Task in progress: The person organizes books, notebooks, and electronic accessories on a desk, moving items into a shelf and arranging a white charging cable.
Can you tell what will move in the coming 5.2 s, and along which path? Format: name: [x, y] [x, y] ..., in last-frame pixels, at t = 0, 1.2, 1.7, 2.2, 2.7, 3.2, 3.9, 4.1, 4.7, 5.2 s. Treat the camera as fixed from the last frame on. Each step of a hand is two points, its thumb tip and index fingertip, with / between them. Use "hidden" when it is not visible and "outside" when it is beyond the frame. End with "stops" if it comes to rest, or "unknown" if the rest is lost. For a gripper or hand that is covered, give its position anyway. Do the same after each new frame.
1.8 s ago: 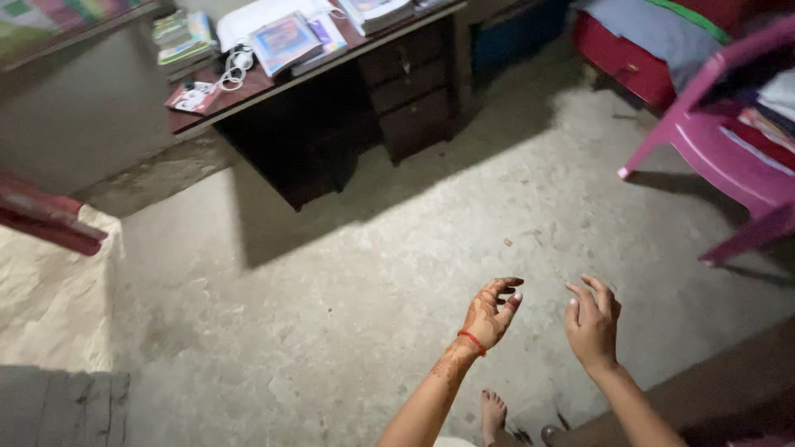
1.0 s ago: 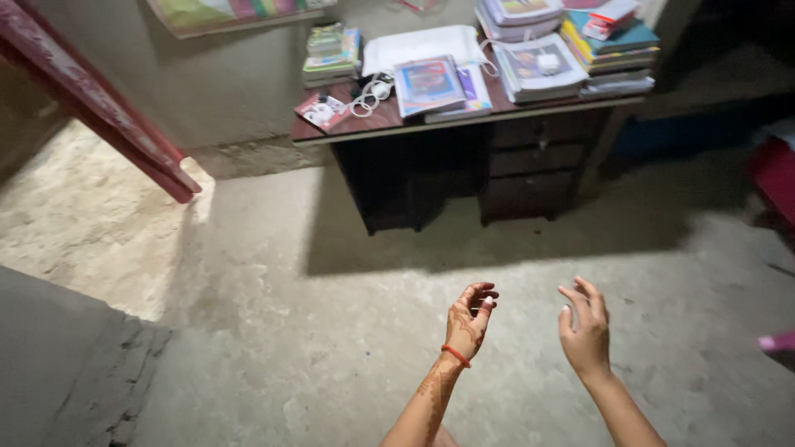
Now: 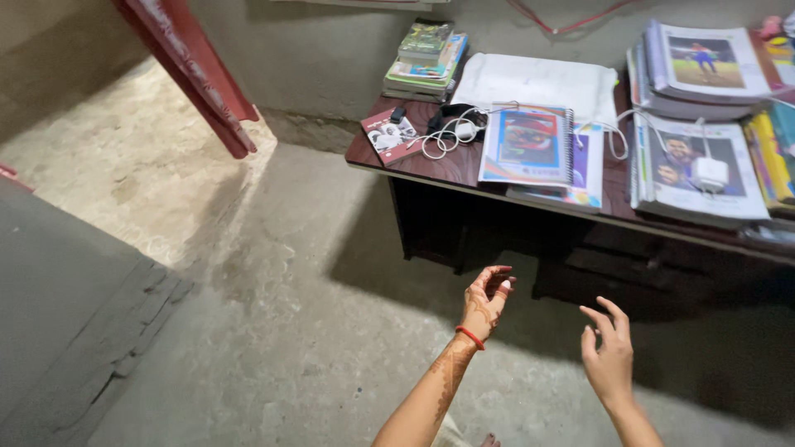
maroon book with black-and-white photo: [393, 135] [388, 126] [394, 141] [399, 148] [393, 155] [397, 126] [432, 89] [433, 81] [422, 60] [427, 59]
left hand: [507, 282]/[508, 269] [398, 166]/[384, 158] [390, 158]/[372, 158] [393, 148]/[380, 155] [387, 160]/[367, 160] [386, 126]/[381, 127] [421, 104]/[412, 100] [420, 94]/[410, 85] [414, 84]/[405, 69] [415, 82]/[410, 67]
right hand: [587, 328]/[584, 308] [414, 150]/[408, 138] [417, 156]/[410, 142] [421, 144]/[416, 141] [420, 140]/[416, 141] [421, 123]/[414, 136] [447, 87]/[449, 87] [447, 82]/[453, 84] [424, 91]/[437, 70] [427, 85]/[439, 65]

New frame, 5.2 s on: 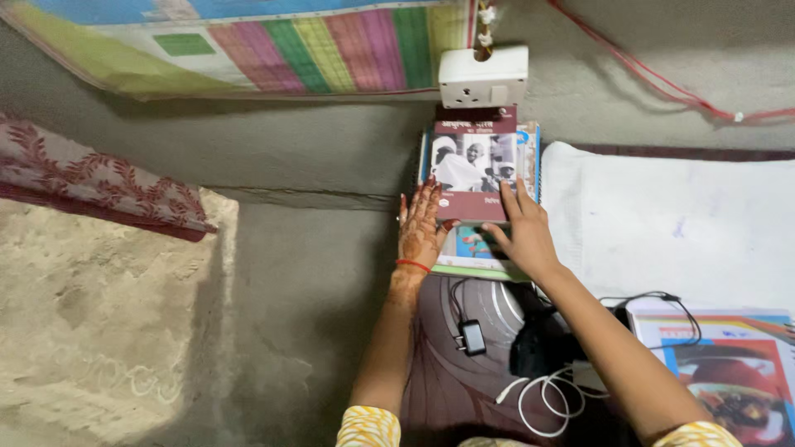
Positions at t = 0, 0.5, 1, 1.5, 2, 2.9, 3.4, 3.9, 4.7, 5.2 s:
maroon book with black-and-white photo: [475, 164] [454, 139] stops
black head strap: [547, 341] [547, 341] [564, 322] [597, 336] [607, 334] [568, 289] [569, 284] [557, 290] stops
left hand: [460, 222]/[439, 182] [511, 301]/[518, 280] [514, 303]/[516, 287] [563, 307]/[570, 291] [577, 309]/[583, 297] [558, 251]/[562, 241] [567, 276]/[561, 254] [561, 305]/[582, 279] [742, 367]/[774, 361] [765, 369]/[769, 356]
right hand: [486, 227]/[506, 181] [570, 292]/[575, 259] [619, 331]/[615, 311] [625, 365]/[618, 340] [608, 366]/[609, 336] [576, 330]/[596, 327] [569, 322]/[575, 296] [576, 330]/[576, 309] [722, 390]/[750, 375] outside

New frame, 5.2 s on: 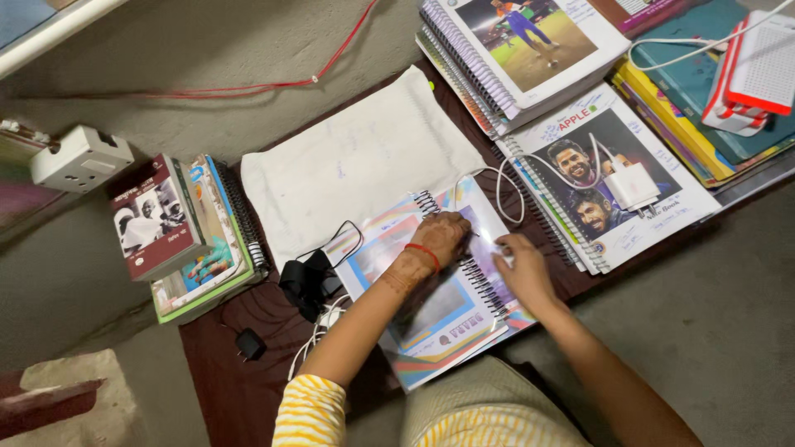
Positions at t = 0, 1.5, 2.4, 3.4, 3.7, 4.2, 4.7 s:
large white charger with cable: [631, 186] [541, 36] [561, 44] stops
spiral notebook with red bowl cover: [422, 292] [422, 292] [438, 283] [459, 272] [491, 250] [526, 184] [635, 185]
left hand: [460, 245]/[462, 233] [480, 36]/[461, 47] [452, 236]/[462, 218] [425, 258]/[441, 231] [445, 236]/[452, 189] [488, 185]/[447, 159] [578, 203]/[565, 205]
right hand: [494, 256]/[499, 245] [536, 47]/[549, 12] [495, 253]/[486, 236] [498, 256]/[481, 259] [522, 222]/[494, 216] [610, 219]/[568, 197] [708, 169]/[698, 149]

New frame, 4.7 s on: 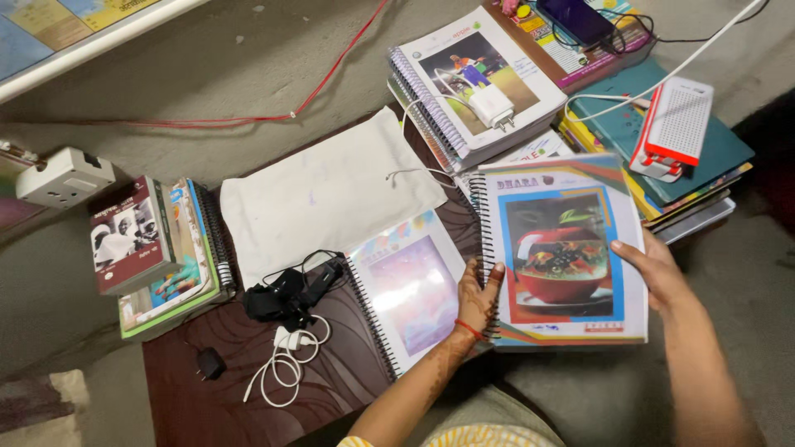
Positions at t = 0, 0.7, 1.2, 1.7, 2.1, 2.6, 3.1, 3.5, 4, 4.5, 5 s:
large white charger with cable: [491, 106] [491, 106] [491, 106] [491, 106] [491, 106] [491, 106] [491, 106] [491, 106] [491, 106] [469, 128] [528, 221]
spiral notebook with red bowl cover: [559, 252] [564, 228] [570, 226] [568, 230] [572, 230] [564, 232] stops
spiral notebook with purple cover: [410, 292] [410, 292] [410, 292] [410, 292] [410, 292] [422, 313] [424, 313] [420, 315] [382, 297] [375, 278] [401, 214]
left hand: [503, 266]/[497, 266] [549, 260]/[505, 249] [546, 251]/[496, 241] [558, 245]/[530, 213] [547, 259]/[524, 227] [400, 328]/[358, 316] [388, 315]/[376, 308] [392, 322]/[371, 300] [341, 321]/[325, 298] [335, 307]/[324, 293] [355, 248]/[346, 237]
right hand: [619, 244]/[615, 224] [601, 199]/[617, 174] [607, 239]/[607, 215] [594, 292]/[590, 269] [570, 294]/[572, 274] [470, 323]/[467, 294] [461, 314]/[463, 288] [459, 305]/[462, 285] [476, 196]/[481, 169] [457, 145]/[458, 128] [521, 233]/[517, 220]

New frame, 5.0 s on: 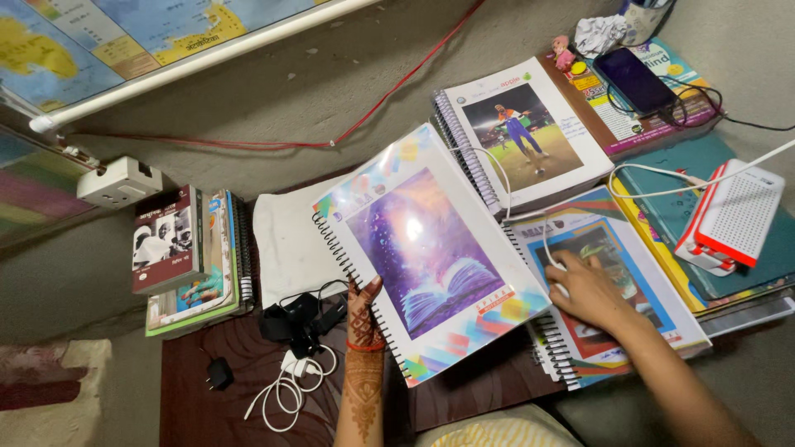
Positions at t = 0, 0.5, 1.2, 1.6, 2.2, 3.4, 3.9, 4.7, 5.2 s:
large white charger with cable: [562, 276] [585, 269] [585, 269] [585, 269] [585, 277] stops
spiral notebook with purple cover: [429, 252] [492, 174] [551, 135] [552, 117] [541, 122] [532, 121] stops
white and red rechargeable lamp: [734, 216] [734, 216] [734, 216] [734, 216] [734, 216] [734, 216] [737, 219] [729, 184] [746, 181]
left hand: [378, 280]/[370, 267] [437, 196]/[429, 186] [472, 138]/[462, 140] [464, 170]/[466, 152] [479, 241]/[486, 235] [554, 265]/[570, 238] [612, 281]/[630, 255] [600, 239]/[611, 238] [639, 169]/[650, 161]
right hand: [552, 288]/[549, 273] [588, 248]/[584, 216] [593, 183]/[598, 165] [599, 165]/[604, 152] [575, 175]/[580, 167] [611, 267]/[611, 250] [685, 241]/[761, 214] [737, 228]/[780, 187] [765, 216]/outside

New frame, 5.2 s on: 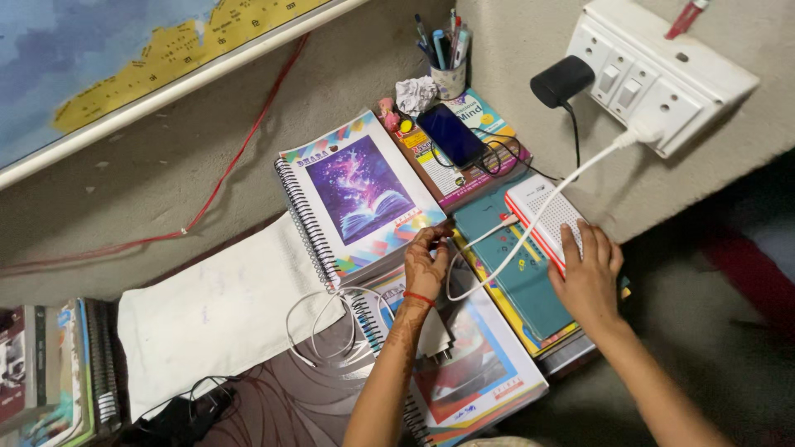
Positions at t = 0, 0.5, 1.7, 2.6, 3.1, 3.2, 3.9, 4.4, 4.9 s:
white and red rechargeable lamp: [550, 220] [556, 219] [552, 211] [563, 203] stops
left hand: [438, 240]/[446, 232] [470, 228]/[478, 220] [434, 267]/[440, 260] [398, 159]/[390, 140] [393, 119]/[388, 119] [394, 121]/[386, 117] [395, 107]/[388, 97] [392, 108]/[386, 99] [386, 227]/[376, 207]
right hand: [551, 263]/[566, 227] [556, 260]/[570, 224] [551, 257]/[560, 219] [417, 156]/[404, 141] [412, 144]/[402, 123] [412, 140]/[400, 119] [407, 129]/[396, 103] [412, 128]/[399, 105] [464, 195]/[450, 183]

